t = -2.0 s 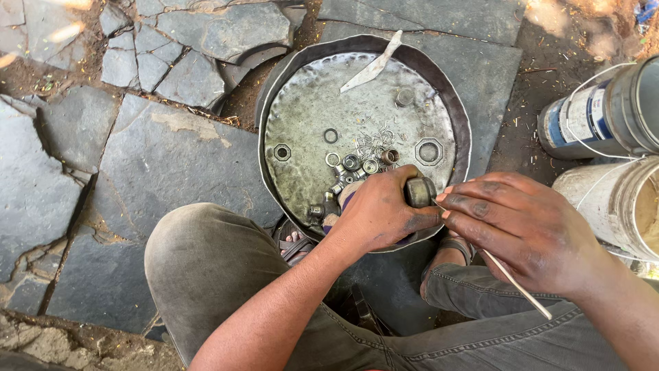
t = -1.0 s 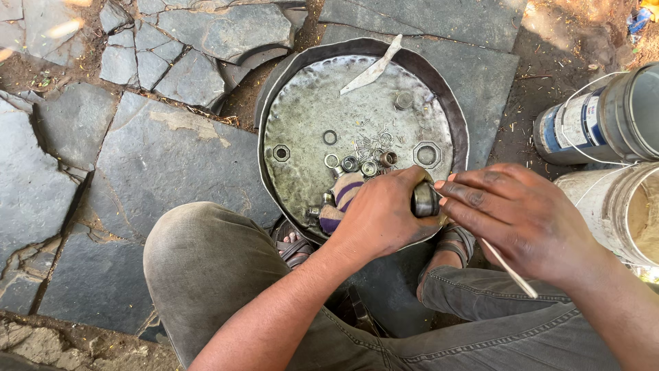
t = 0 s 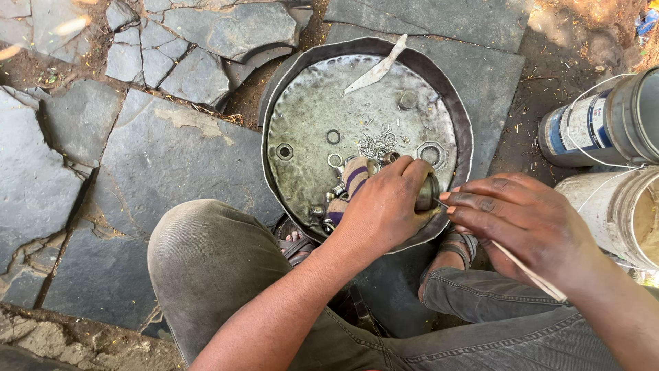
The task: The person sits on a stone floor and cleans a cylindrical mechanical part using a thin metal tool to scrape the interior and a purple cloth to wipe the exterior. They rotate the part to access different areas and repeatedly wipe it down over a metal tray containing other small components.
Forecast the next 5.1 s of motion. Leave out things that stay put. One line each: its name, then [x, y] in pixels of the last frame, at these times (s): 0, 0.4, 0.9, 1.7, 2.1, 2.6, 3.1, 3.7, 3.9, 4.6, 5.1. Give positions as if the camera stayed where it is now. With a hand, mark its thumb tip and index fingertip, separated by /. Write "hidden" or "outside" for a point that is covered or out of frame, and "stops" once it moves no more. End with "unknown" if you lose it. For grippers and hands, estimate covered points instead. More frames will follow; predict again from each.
cylindrical metal bearing cup: [427, 193] [427, 195] [423, 189] [401, 162] [405, 165] [422, 182] [424, 187] [423, 188] [422, 187] [438, 196] [440, 205]
thin metal scraping tool: [499, 247] [508, 237] [505, 242] [478, 249] [499, 216] [544, 198] [502, 237] [488, 240] [493, 239] [522, 185] [485, 213]
purple and beige striped cloth: [350, 185] [349, 193] [344, 209] [391, 233] [395, 232] [349, 188] [344, 204] [342, 189] [342, 197] [350, 192] [356, 195]
left hand: [433, 212]/[422, 177] [442, 213]/[424, 181] [441, 215]/[414, 185] [432, 164]/[404, 155] [436, 170]/[400, 159] [458, 206]/[428, 163] [439, 212]/[426, 169] [425, 203]/[426, 165] [418, 200]/[424, 165] [428, 214]/[454, 133] [450, 233]/[453, 138]
right hand: [466, 230]/[453, 210] [470, 218]/[456, 204] [472, 227]/[457, 207] [454, 245]/[429, 233] [460, 229]/[453, 214] [500, 192]/[497, 179] [482, 227]/[457, 203] [469, 234]/[451, 201] [465, 226]/[451, 202] [493, 182]/[484, 171] [458, 201]/[457, 184]

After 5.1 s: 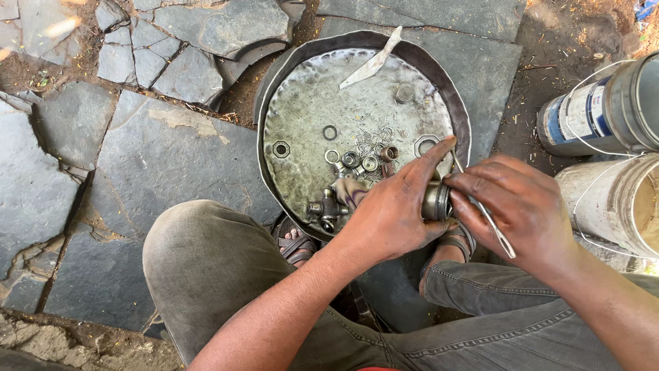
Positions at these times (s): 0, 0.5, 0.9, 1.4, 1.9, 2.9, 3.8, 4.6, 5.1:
cylindrical metal bearing cup: [437, 201] [433, 200] [427, 196] [419, 192] [421, 196] [434, 203] [423, 185] [424, 186] [417, 184]
thin metal scraping tool: [482, 208] [532, 180] [547, 192] [487, 245] [477, 240] [476, 198] [492, 166] [554, 195] [495, 238]
purple and beige striped cloth: [352, 194] [346, 200] [349, 197] [340, 203] [340, 199] [350, 193] [340, 196] [328, 216] [338, 185]
left hand: [448, 229]/[449, 133] [448, 226]/[447, 124] [443, 222]/[434, 127] [430, 215]/[410, 128] [428, 219]/[414, 131] [442, 227]/[441, 129] [441, 207]/[430, 151] [444, 207]/[420, 162] [430, 205]/[408, 171]
right hand: [455, 197]/[453, 180] [507, 178]/[485, 171] [523, 195]/[492, 185] [473, 248]/[451, 225] [470, 244]/[448, 218] [448, 202]/[444, 183] [471, 171]/[460, 166] [524, 196]/[501, 181] [471, 249]/[448, 211]

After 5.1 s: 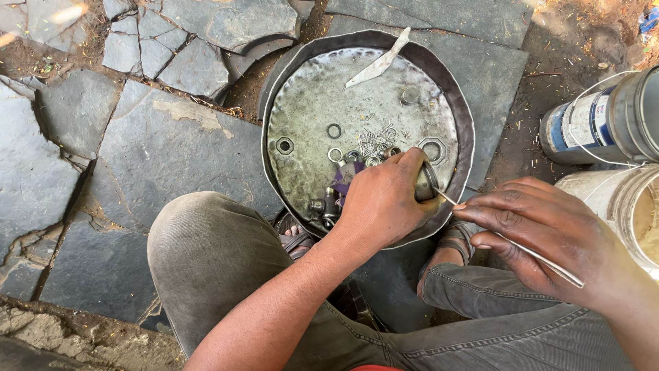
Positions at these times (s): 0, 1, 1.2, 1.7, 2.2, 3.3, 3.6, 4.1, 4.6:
thin metal scraping tool: [505, 237] [471, 255] [470, 250] [476, 238] [481, 253] [485, 259] [486, 257] [493, 256] [476, 266]
left hand: [437, 204]/[417, 169] [426, 201]/[411, 171] [425, 202]/[408, 168] [419, 198]/[417, 170] [423, 199]/[419, 167] [430, 201]/[426, 155] [425, 202]/[430, 157] [426, 197]/[437, 166] [422, 189]/[435, 165]
right hand: [479, 247]/[458, 208] [451, 255]/[444, 221] [448, 257]/[441, 216] [461, 241]/[449, 206] [472, 253]/[450, 215] [461, 253]/[450, 220] [462, 250]/[454, 218] [462, 239]/[460, 217] [450, 257]/[452, 229]

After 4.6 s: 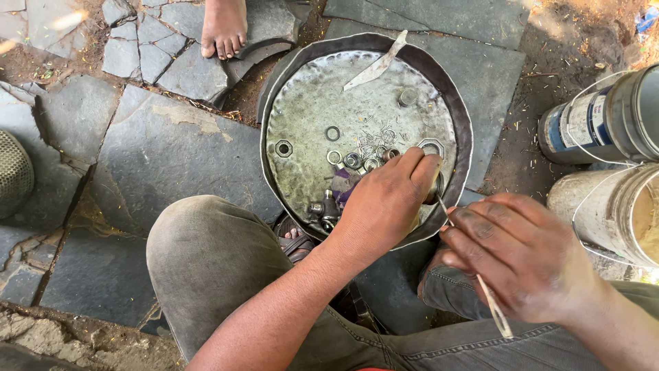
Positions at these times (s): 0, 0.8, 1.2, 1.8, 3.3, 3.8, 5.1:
cylindrical metal bearing cup: [435, 187] [434, 190] [435, 189] [435, 199] [442, 162] [435, 157] [422, 153]
thin metal scraping tool: [474, 266] [480, 247] [514, 172] [469, 205] [538, 144] [555, 199] [522, 213]
purple and beige striped cloth: [345, 188] [346, 185] [348, 187] [355, 190] [418, 170] [423, 173] [380, 140]
left hand: [419, 190]/[432, 165] [422, 190]/[430, 168] [415, 196]/[447, 127] [435, 224]/[446, 148] [457, 175]/[442, 152] [454, 168]/[443, 152] [400, 134]/[403, 129]
right hand: [448, 258]/[449, 230] [467, 244]/[455, 212] [493, 181]/[482, 171] [455, 196]/[450, 177] [512, 144]/[503, 134] [539, 196]/[516, 180] [514, 223]/[496, 185]

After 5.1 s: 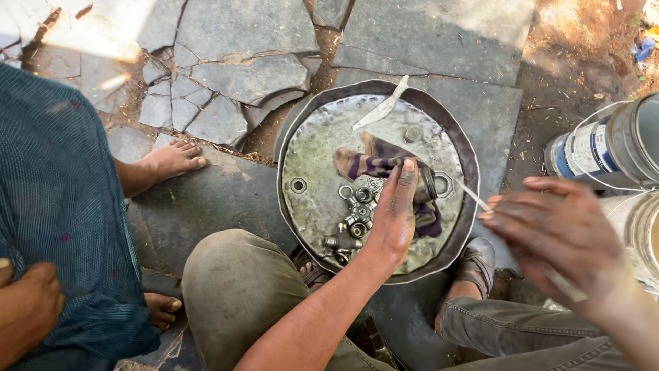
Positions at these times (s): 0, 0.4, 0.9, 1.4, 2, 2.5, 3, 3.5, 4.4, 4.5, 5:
cylindrical metal bearing cup: [425, 184] [426, 187] [441, 195] [444, 196] [445, 188] [440, 180] [432, 185] [428, 173] [439, 182] stops
thin metal scraping tool: [518, 240] [469, 250] [491, 253] [510, 254] [504, 256] [484, 244] [470, 240] [473, 244] [496, 235] [497, 229] [505, 241]
purple and beige striped cloth: [386, 173] [417, 206] [396, 169] [433, 182] [410, 174] [422, 181] [401, 182] [405, 177] [409, 171] stops
left hand: [404, 169]/[408, 162] [416, 169]/[428, 174] [441, 181]/[429, 181] [452, 194]/[441, 182] [457, 205]/[434, 172] [452, 189]/[435, 172] [427, 172]/[429, 166] [432, 174]/[426, 163] [456, 198]/[429, 161] [455, 204]/[435, 165] [451, 203]/[427, 162]
right hand: [513, 249]/[492, 215] [476, 274]/[446, 228] [485, 259]/[465, 226] [491, 242]/[484, 222] [497, 245]/[483, 223] [479, 248]/[470, 223] [473, 252]/[456, 217] [470, 247]/[455, 215] [482, 230]/[472, 209] [482, 226]/[475, 206] [485, 233]/[477, 213]

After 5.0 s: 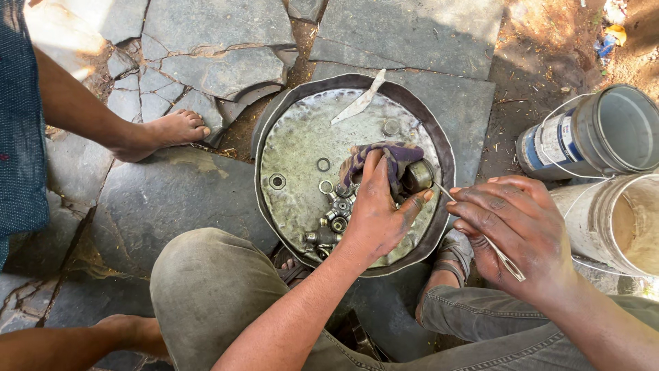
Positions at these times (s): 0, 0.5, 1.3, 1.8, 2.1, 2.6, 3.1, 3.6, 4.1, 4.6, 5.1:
cylindrical metal bearing cup: [418, 176] [422, 182] [424, 187] [419, 189] [419, 190] [418, 188] [414, 186] [413, 186] [416, 193] [415, 190] [418, 175]
thin metal scraping tool: [480, 232] [479, 231] [478, 222] [478, 236] [476, 238] [466, 231] [469, 241] [470, 243] [470, 237] [475, 248] [461, 245]
purple and beige striped cloth: [387, 163] [390, 169] [393, 170] [392, 169] [393, 170] [391, 171] [389, 168] [390, 168] [394, 171] [395, 171] [386, 182]
left hand: [428, 196]/[404, 157] [430, 202]/[408, 159] [421, 209]/[410, 167] [419, 207]/[412, 163] [420, 211]/[413, 170] [424, 210]/[412, 169] [416, 205]/[404, 170] [416, 208]/[407, 167] [413, 214]/[410, 170] [418, 214]/[412, 168] [412, 179]/[410, 166]
right hand: [461, 225]/[452, 205] [462, 222]/[453, 204] [470, 219]/[457, 201] [468, 233]/[450, 211] [472, 240]/[451, 213] [470, 236]/[447, 208] [474, 250]/[447, 217] [473, 248]/[448, 218] [474, 244]/[449, 216] [476, 253]/[449, 221] [464, 250]/[438, 219]

